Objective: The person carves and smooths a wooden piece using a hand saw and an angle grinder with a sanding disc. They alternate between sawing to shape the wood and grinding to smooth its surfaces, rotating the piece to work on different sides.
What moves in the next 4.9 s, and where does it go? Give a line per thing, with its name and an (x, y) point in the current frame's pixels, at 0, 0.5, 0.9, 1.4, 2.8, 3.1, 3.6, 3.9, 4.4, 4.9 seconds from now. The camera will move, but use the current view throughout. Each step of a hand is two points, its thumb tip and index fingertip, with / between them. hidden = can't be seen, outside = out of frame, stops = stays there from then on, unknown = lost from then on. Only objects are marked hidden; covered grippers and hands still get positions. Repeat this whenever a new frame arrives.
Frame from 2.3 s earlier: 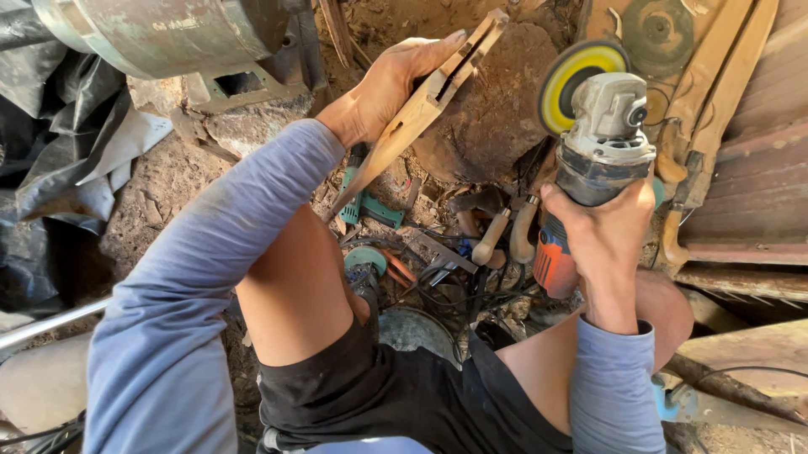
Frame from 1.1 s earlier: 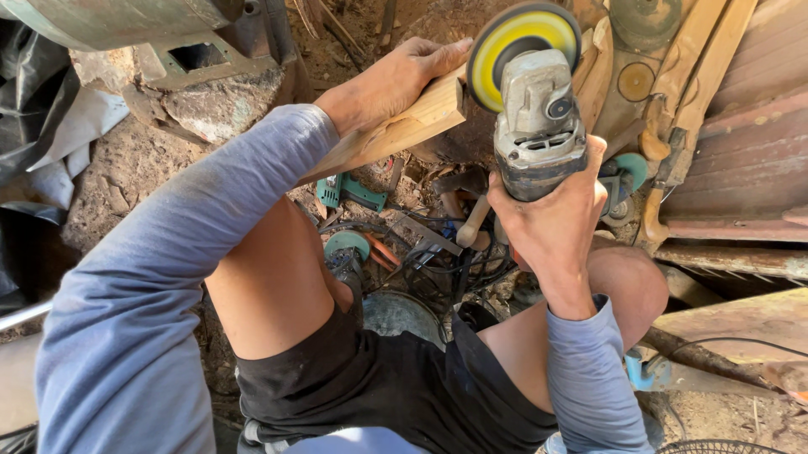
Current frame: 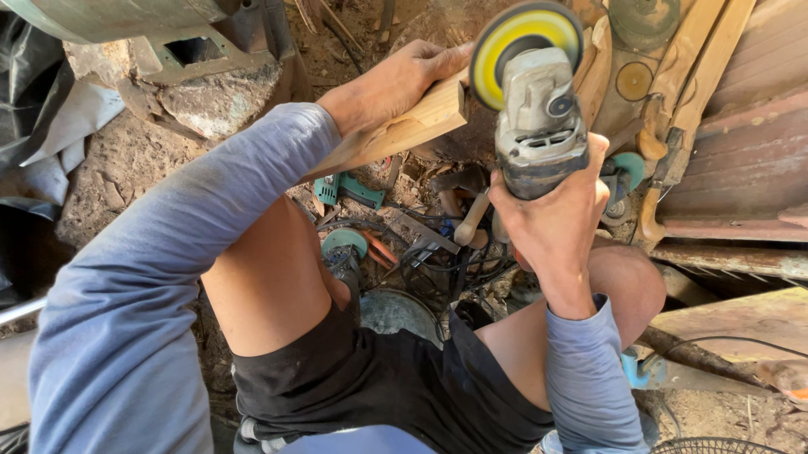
carved wooden sheath: (407, 126) (412, 127) (407, 126) (414, 78) (442, 7) (442, 7) (445, 8) (442, 10) (437, 17) (440, 20)
orange and grey angle grinder with yellow disc: (542, 141) (548, 141) (558, 137) (597, 137) (537, 142) (539, 144) (568, 138) (561, 142) (542, 143) (561, 140)
left hand: (468, 52)/(460, 101) (474, 52)/(467, 101) (450, 39)/(466, 80) outside (417, 97)/(439, 74) (418, 91)/(440, 74) (429, 93)/(434, 65) (421, 100)/(434, 66) (431, 109)/(438, 85) (423, 106)/(434, 79)
right hand: (498, 168)/(562, 143) (501, 171)/(566, 146) (506, 170)/(557, 142) (537, 165)/(569, 135) (489, 168)/(545, 140) (494, 170)/(554, 145) (512, 166)/(561, 135) (507, 170)/(563, 138) (497, 173)/(554, 138) (512, 168)/(566, 135)

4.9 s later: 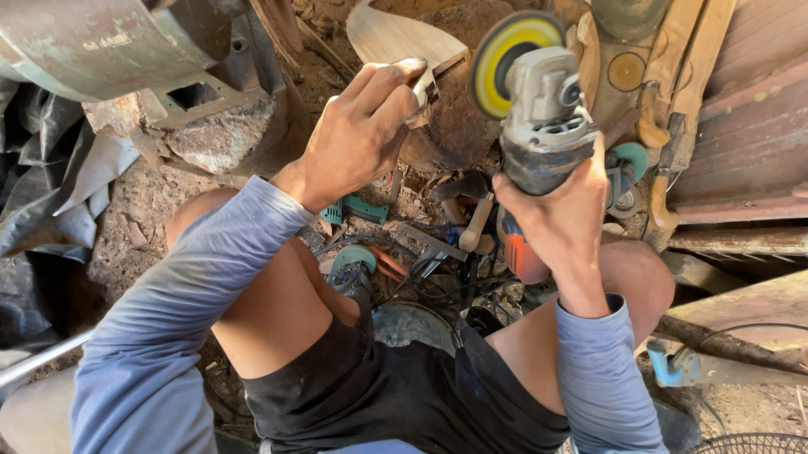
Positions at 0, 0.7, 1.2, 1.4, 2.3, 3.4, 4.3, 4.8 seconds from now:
carved wooden sheath: (410, 42) (415, 41) (393, 65) (397, 88) (414, 70) (421, 72) (378, 107) (400, 108)
orange and grey angle grinder with yellow disc: (547, 141) (535, 143) (569, 135) (555, 138) (523, 150) (521, 148) (565, 136) (544, 142)
left hand: (407, 123)/(410, 98) (406, 126)/(410, 100) (364, 25)/(356, 4) (359, 24)/(358, 16) (393, 77)/(393, 61) (402, 91)/(401, 76) (345, 14)/(344, 31) (386, 82)/(385, 43)
right hand: (500, 173)/(552, 135) (489, 180)/(541, 136) (516, 170)/(546, 134) (504, 172)/(532, 135) (482, 188)/(515, 139) (482, 190)/(514, 140) (520, 172)/(545, 132) (504, 181)/(528, 136)

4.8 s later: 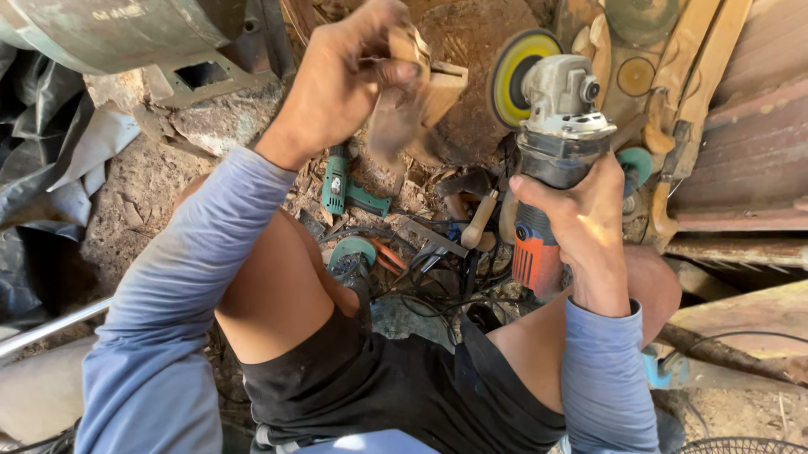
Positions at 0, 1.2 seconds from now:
carved wooden sheath: (419, 98) (456, 82)
orange and grey angle grinder with yellow disc: (561, 145) (541, 152)
left hand: (407, 71)/(411, 31) (417, 98)/(435, 79)
right hand: (518, 181)/(545, 138) (499, 192)/(529, 144)

